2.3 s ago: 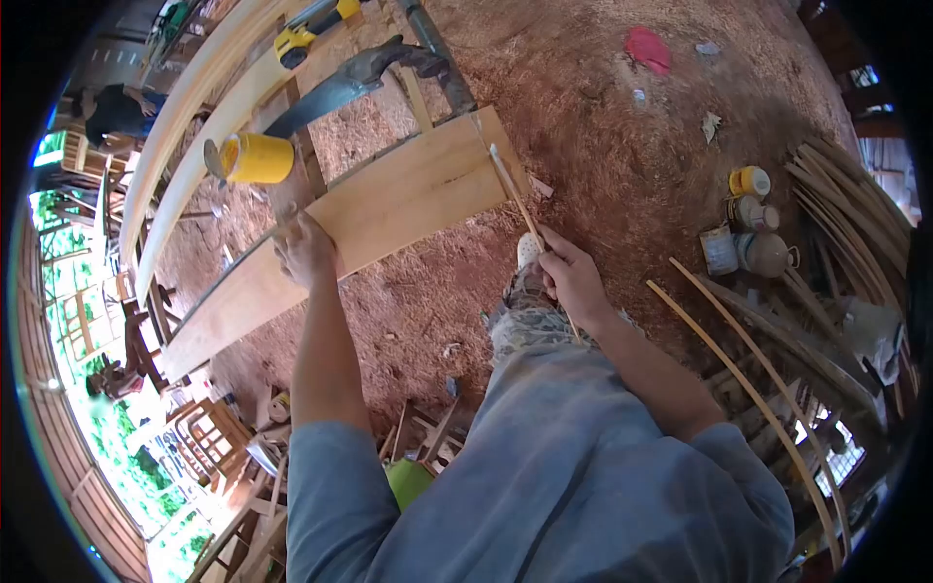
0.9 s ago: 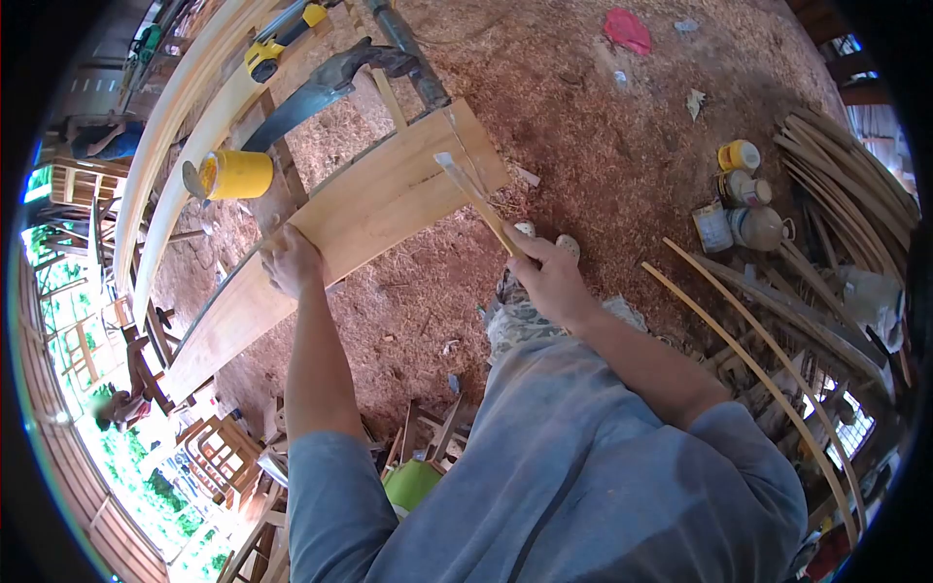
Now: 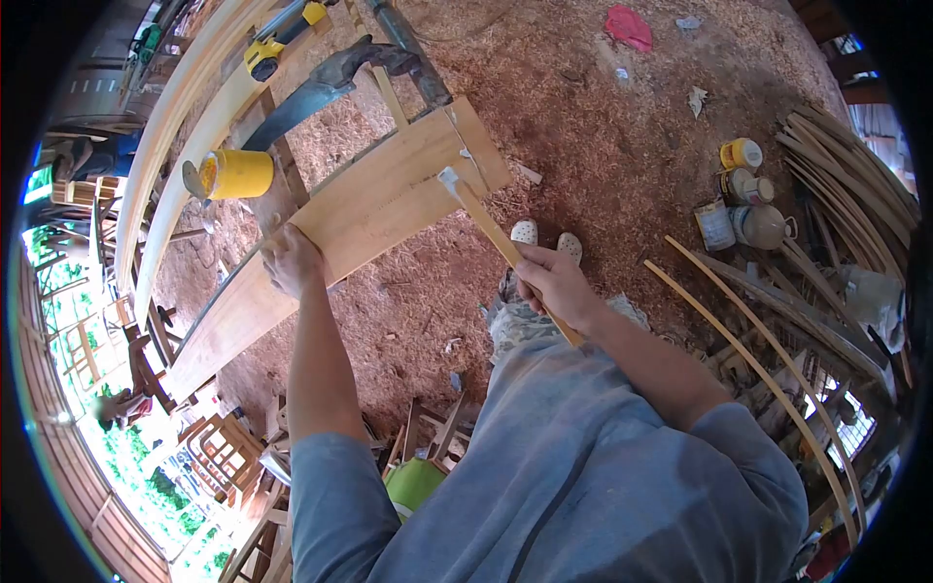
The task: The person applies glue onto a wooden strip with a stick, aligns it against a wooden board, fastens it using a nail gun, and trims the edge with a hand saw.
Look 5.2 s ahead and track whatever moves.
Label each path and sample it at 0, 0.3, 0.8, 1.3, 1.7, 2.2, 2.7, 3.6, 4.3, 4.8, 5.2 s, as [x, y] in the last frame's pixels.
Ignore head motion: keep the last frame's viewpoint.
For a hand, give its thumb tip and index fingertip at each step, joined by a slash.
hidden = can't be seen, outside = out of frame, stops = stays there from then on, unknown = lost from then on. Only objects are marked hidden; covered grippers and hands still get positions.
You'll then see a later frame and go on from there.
short wooden glue stick: [509, 251] [523, 213] [565, 197] [543, 174] [535, 145] [563, 218] [539, 233] [522, 242] [528, 256] [522, 250] [570, 213]
left hand: [289, 220]/[269, 238] [290, 219]/[269, 239] [449, 204]/[423, 161] [392, 187]/[362, 165] [319, 197]/[306, 207] [323, 204]/[316, 208] [322, 207]/[317, 207] [321, 208]/[316, 206] [323, 208]/[314, 203] [322, 210]/[305, 200] [407, 201]/[384, 181]
right hand: [521, 261]/[506, 244] [538, 229]/[534, 200] [582, 224]/[570, 205] [569, 179]/[559, 169] [558, 144]/[552, 137] [576, 223]/[562, 212] [549, 236]/[535, 222] [533, 261]/[523, 236] [537, 277]/[532, 249] [530, 267]/[525, 238] [578, 234]/[573, 204]

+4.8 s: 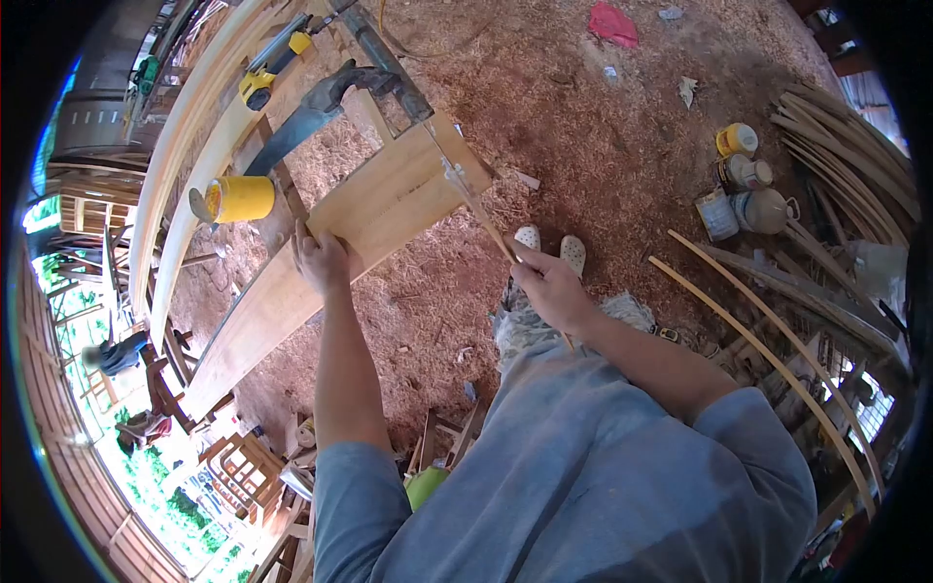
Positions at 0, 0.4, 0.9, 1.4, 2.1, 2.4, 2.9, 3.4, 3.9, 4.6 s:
short wooden glue stick: [507, 252] [552, 211] [657, 191] [668, 176] [608, 145] [582, 109] [569, 103] [505, 33] [492, 7] outside
hand saw with dark handle: [312, 112] [312, 112] [312, 112] [312, 112] [312, 112] [312, 112] [312, 112] [312, 112] [312, 112] [299, 132]
left hand: [320, 228]/[305, 220] [398, 214]/[377, 197] [462, 200]/[450, 174] [469, 215]/[472, 194] [410, 194]/[404, 151] [457, 191]/[452, 151] [458, 186]/[428, 164] [367, 258]/[365, 264] [375, 160]/[382, 177] [384, 85]/[377, 101]
right hand: [516, 267]/[511, 240] [561, 232]/[555, 203] [660, 209]/[660, 187] [672, 191]/[670, 166] [616, 151]/[608, 131] [590, 111]/[582, 96] [575, 104]/[565, 94] [522, 32]/[504, 42] [516, 10]/[510, 20] outside

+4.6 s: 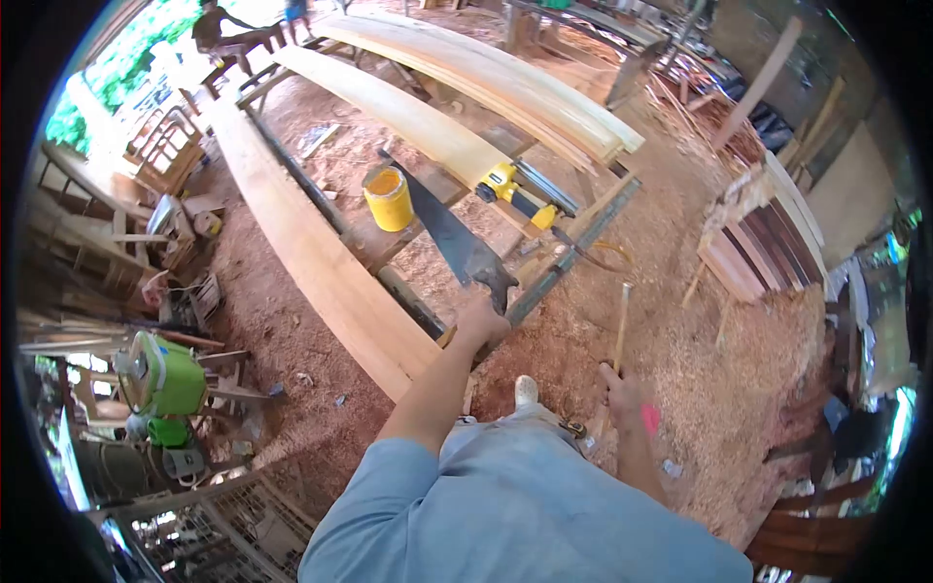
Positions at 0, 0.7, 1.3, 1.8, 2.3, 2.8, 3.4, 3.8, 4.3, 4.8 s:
short wooden glue stick: [618, 354] [663, 342] [648, 448] [661, 327] [623, 326] [608, 329] [568, 393] [555, 415] [565, 422] [552, 407]
hand saw with dark handle: [458, 242] [435, 201] [433, 169] stops
long thin wooden strip: [551, 255] [551, 255] [551, 255] [554, 251] [563, 260] [578, 277] [566, 299] [568, 300] [565, 307] [560, 313]
left hand: [502, 319]/[490, 310] [468, 287]/[459, 284] [438, 223]/[424, 217] [470, 325]/[465, 318] [511, 326]/[504, 328] [519, 386]/[511, 385] [485, 425]/[485, 438] [498, 435]/[503, 423] [492, 408]/[499, 404] [478, 421]/[485, 421]
right hand: [605, 363]/[604, 363] [650, 350]/[648, 351] [659, 411]/[658, 409] [659, 339]/[661, 333] [627, 339]/[624, 329] [610, 349]/[602, 338] [567, 401]/[557, 396] [559, 426]/[551, 415] [567, 434]/[563, 417] [555, 412]/[557, 390]

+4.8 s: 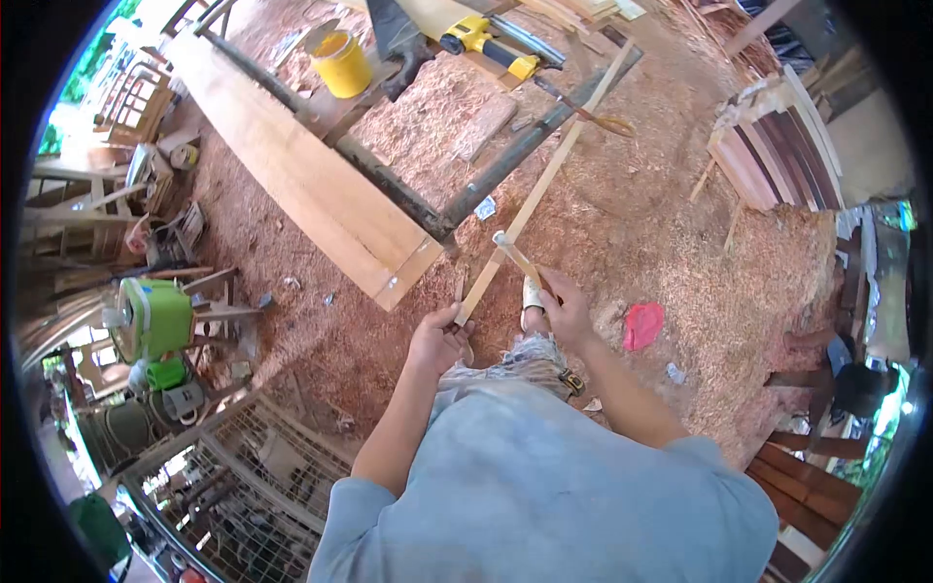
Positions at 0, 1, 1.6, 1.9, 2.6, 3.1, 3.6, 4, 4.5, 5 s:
short wooden glue stick: [539, 281] [563, 287] [548, 276] [571, 263] [558, 253] [552, 256] [550, 256] [554, 291] [552, 285] [545, 281]
right hand: [543, 288]/[544, 260] [572, 294]/[563, 280] [552, 273]/[554, 287] [575, 267]/[568, 259] [567, 264]/[561, 245] [560, 266]/[553, 248] [558, 265]/[552, 249] [552, 288]/[546, 272] stops

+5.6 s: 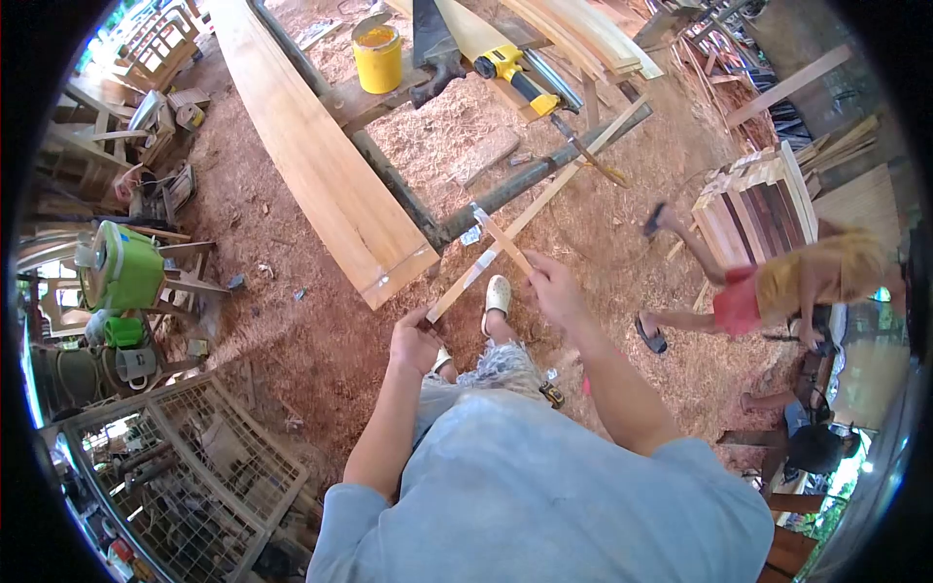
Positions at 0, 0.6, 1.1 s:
short wooden glue stick: [522, 262] [538, 220] [481, 39]
right hand: [532, 268]/[522, 250] [511, 224]/[506, 218] [492, 36]/[488, 27]

